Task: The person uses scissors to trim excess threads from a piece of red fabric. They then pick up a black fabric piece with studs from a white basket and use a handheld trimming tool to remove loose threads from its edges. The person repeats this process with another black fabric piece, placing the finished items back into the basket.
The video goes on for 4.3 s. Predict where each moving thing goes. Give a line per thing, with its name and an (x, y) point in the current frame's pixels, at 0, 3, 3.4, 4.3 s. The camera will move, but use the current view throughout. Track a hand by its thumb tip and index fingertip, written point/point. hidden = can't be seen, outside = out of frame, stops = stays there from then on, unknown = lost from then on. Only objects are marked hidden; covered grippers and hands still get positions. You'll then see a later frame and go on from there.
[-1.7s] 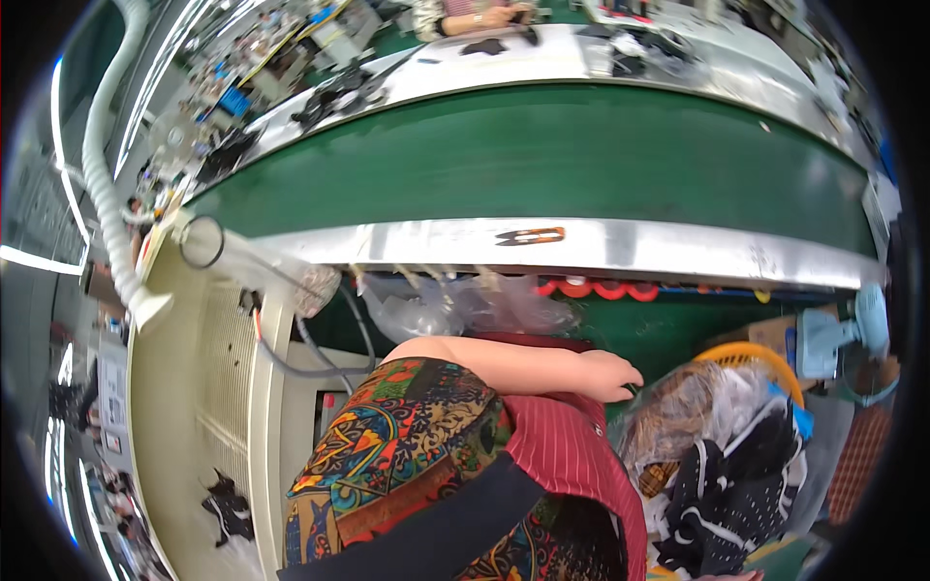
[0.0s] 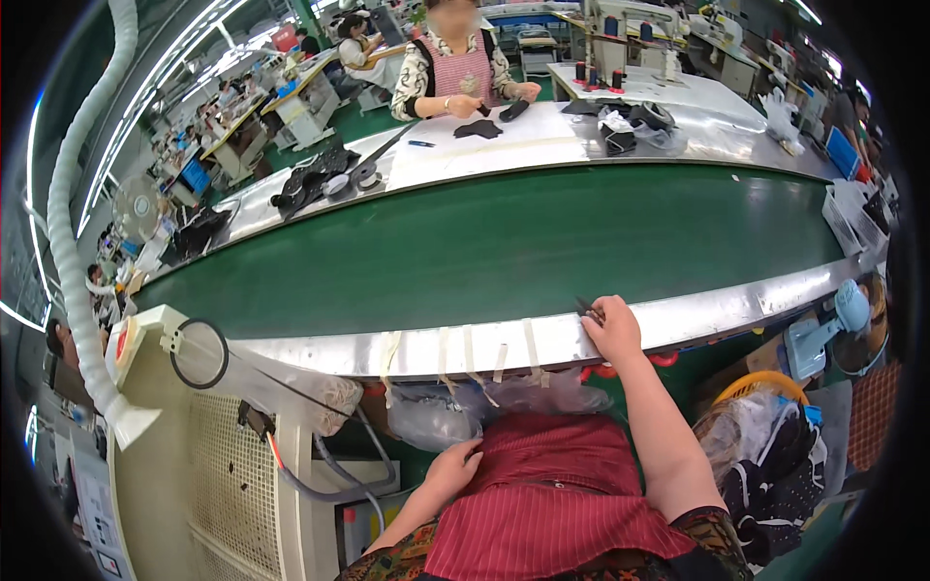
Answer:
orange-handled thread snips: (589, 309) hidden hidden (582, 411)
thin black tape strip: (295, 389) (295, 389) (317, 388) (351, 442)
left hand: (480, 455)/(479, 441) outside/(213, 569) (367, 423)/(350, 421) (453, 434)/(465, 442)

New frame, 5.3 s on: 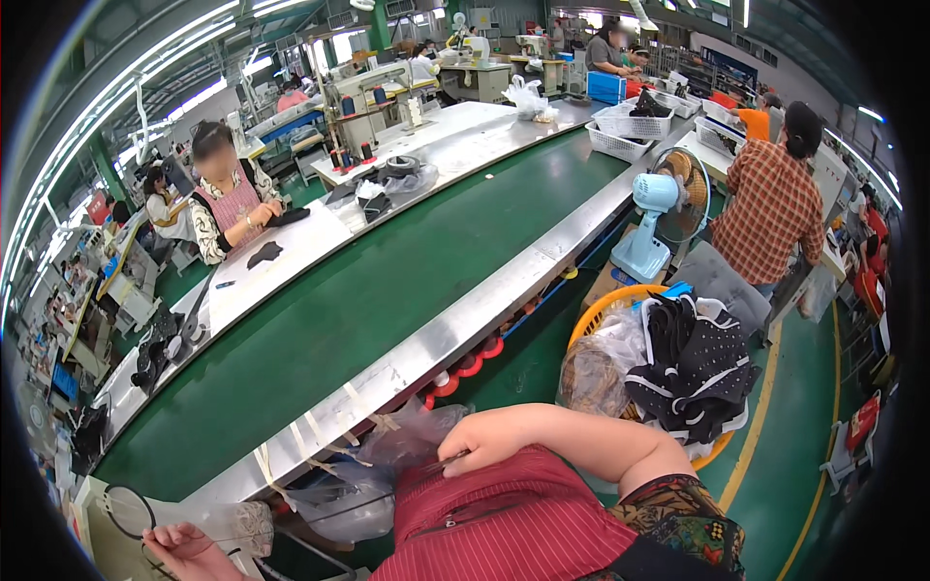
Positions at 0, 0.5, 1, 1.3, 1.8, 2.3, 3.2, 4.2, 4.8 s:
orange-handled thread snips: (456, 456) (538, 334) (437, 447) (488, 406) (503, 356) (443, 407) (541, 347) (431, 421) (444, 397)
thin black tape strip: (341, 510) (357, 477) (396, 460) (391, 454) (398, 444) (431, 435) (384, 484) (400, 443) hidden
left hand: (148, 536)/(157, 533) (294, 506)/(307, 506) (435, 481)/(437, 462) (333, 482)/(338, 485) (288, 493)/(290, 493) (424, 445)/(416, 423) unknown
right hand: (454, 472)/(464, 464) (532, 356)/(531, 355) (442, 457)/(441, 449) (481, 424)/(480, 417) (496, 380)/(495, 379) (434, 429)/(426, 429) (540, 354)/(547, 354) (403, 446)/(397, 422) (426, 380)/(427, 383)

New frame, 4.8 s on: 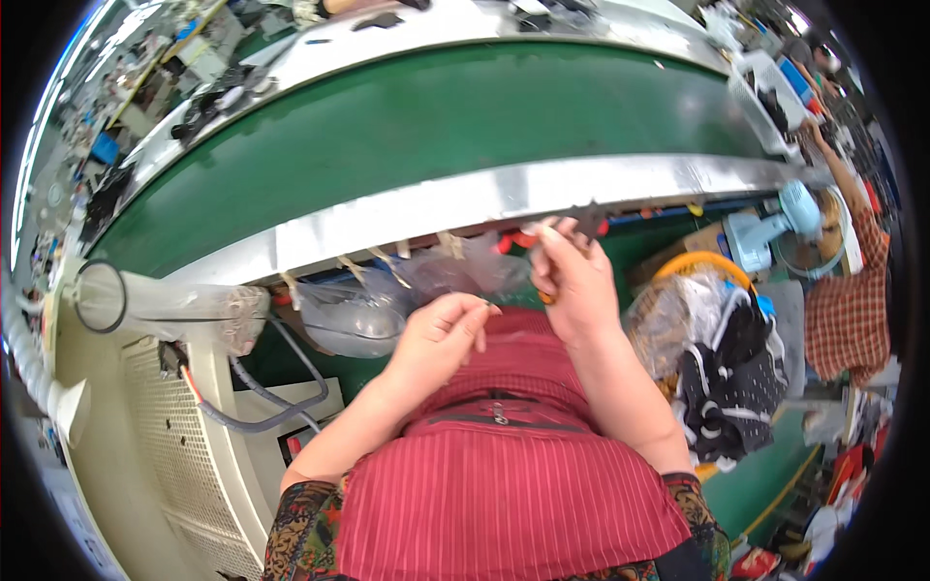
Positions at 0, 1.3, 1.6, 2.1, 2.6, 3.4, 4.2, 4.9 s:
orange-handled thread snips: (559, 261) (590, 247) (653, 227) (572, 234) (706, 172) stops
thin black tape strip: hidden (583, 209) (635, 203) (557, 220) (699, 156) hidden hidden hidden
white plastic basket: (767, 102) (767, 102) (767, 102) (767, 102) (767, 102) (767, 102) (706, 71) (504, 71)
studded black and brown fabric piece: hidden hidden (756, 116) (756, 116) (756, 116) (756, 116) (756, 116) (558, 54)
left hand: (483, 315)/(493, 314) (466, 299)/(476, 281) (451, 309)/(454, 285) (538, 228)/(545, 216) (543, 186)/(541, 164) (541, 205)/(541, 183) (548, 213)/(547, 190) (456, 183)/(457, 161)
right hand: (554, 232)/(551, 236) (579, 220)/(568, 224) (626, 217)/(618, 218) (555, 236)/(547, 234) (696, 166)/(696, 169) (718, 163)/(729, 156) (686, 114)/(687, 111) outside

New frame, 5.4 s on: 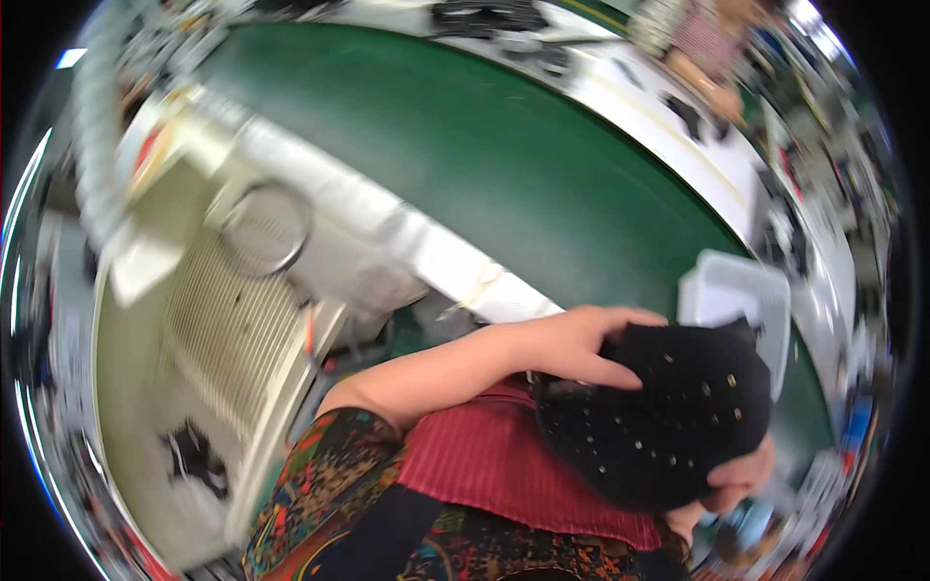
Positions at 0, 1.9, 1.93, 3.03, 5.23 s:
studded black and brown fabric piece: (661, 414) (228, 436) (215, 430) (225, 340) (220, 365)
black spray gun with hose: hidden (193, 330) (193, 330) (292, 233) (277, 353)
left hand: (626, 385)/(656, 326) (177, 463)/(164, 449) (168, 452)/(157, 438) (215, 321)/(221, 317) (208, 394)/(210, 381)
right hand: (721, 487)/(711, 472) (215, 377)/(199, 378) (207, 359)/(194, 359) (294, 271)/(302, 261) (289, 385)/(282, 362)

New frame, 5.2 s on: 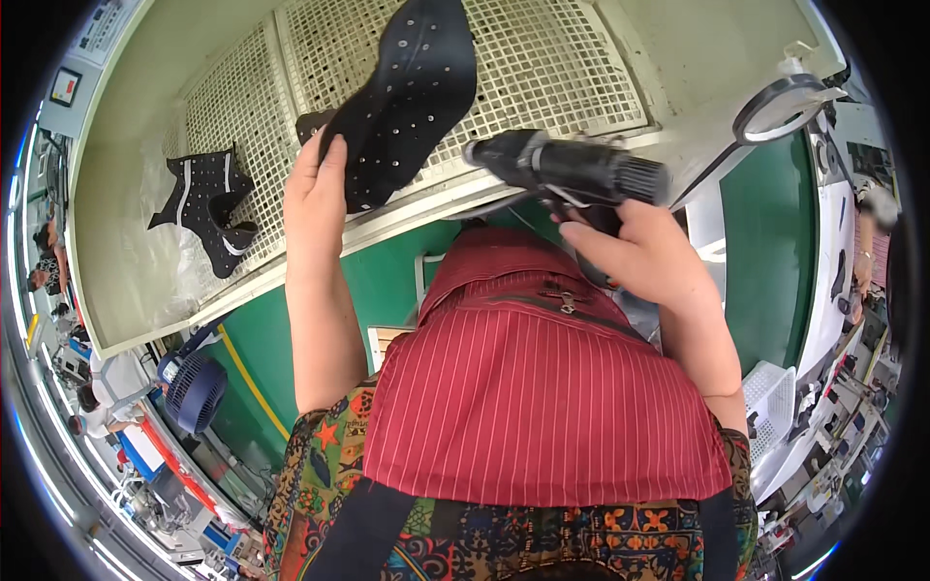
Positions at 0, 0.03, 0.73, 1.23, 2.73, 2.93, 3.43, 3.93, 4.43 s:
studded black and brown fabric piece: (403, 105) (404, 106) (398, 102) (401, 99) (388, 74) (437, 77) (648, 341) (665, 338) (446, 267)
black spray gun with hose: (567, 168) (557, 170) (507, 126) (513, 122) (628, 60) stops
left hand: (341, 134)/(348, 116) (337, 138)/(345, 119) (339, 149)/(346, 130) (358, 115)/(364, 99) (278, 85)/(273, 75) (290, 83)/(293, 60) (604, 206)/(636, 156) (529, 289)/(555, 276) (317, 278)/(328, 255)
right hand: (574, 228)/(566, 186) (568, 232)/(560, 190) (519, 181)/(515, 134) (526, 170)/(529, 128) (613, 107)/(650, 74) (634, 166)/(673, 84) (679, 237)/(693, 218) (767, 209)/(772, 195) (576, 137)/(569, 117)

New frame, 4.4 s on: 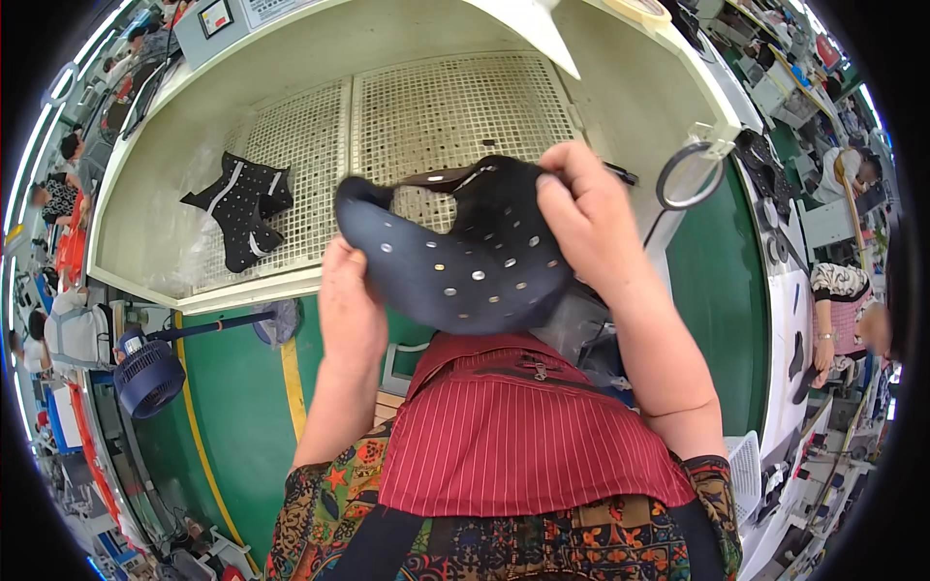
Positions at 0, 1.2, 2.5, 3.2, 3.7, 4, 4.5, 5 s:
studded black and brown fabric piece: (458, 254) (430, 178) (418, 170) (431, 143) (433, 133) (427, 127) stops
black spray gun with hose: (620, 174) (620, 174) (620, 174) (620, 174) (593, 171) (582, 141) (549, 130) (491, 132)
left hand: (357, 250)/(374, 235) (409, 124)/(418, 127) (385, 196)/(393, 187) (403, 147)/(408, 146) (418, 102)/(421, 107) (413, 93)/(417, 98) (420, 93)/(422, 95) (412, 98)/(417, 100)
right hand: (548, 179)/(545, 172) (455, 130)/(459, 118) (468, 176)/(473, 180) (493, 153)/(506, 117) (586, 201)/(599, 207) (576, 174)/(573, 171) (541, 177)/(548, 160) (507, 165)/(516, 137)

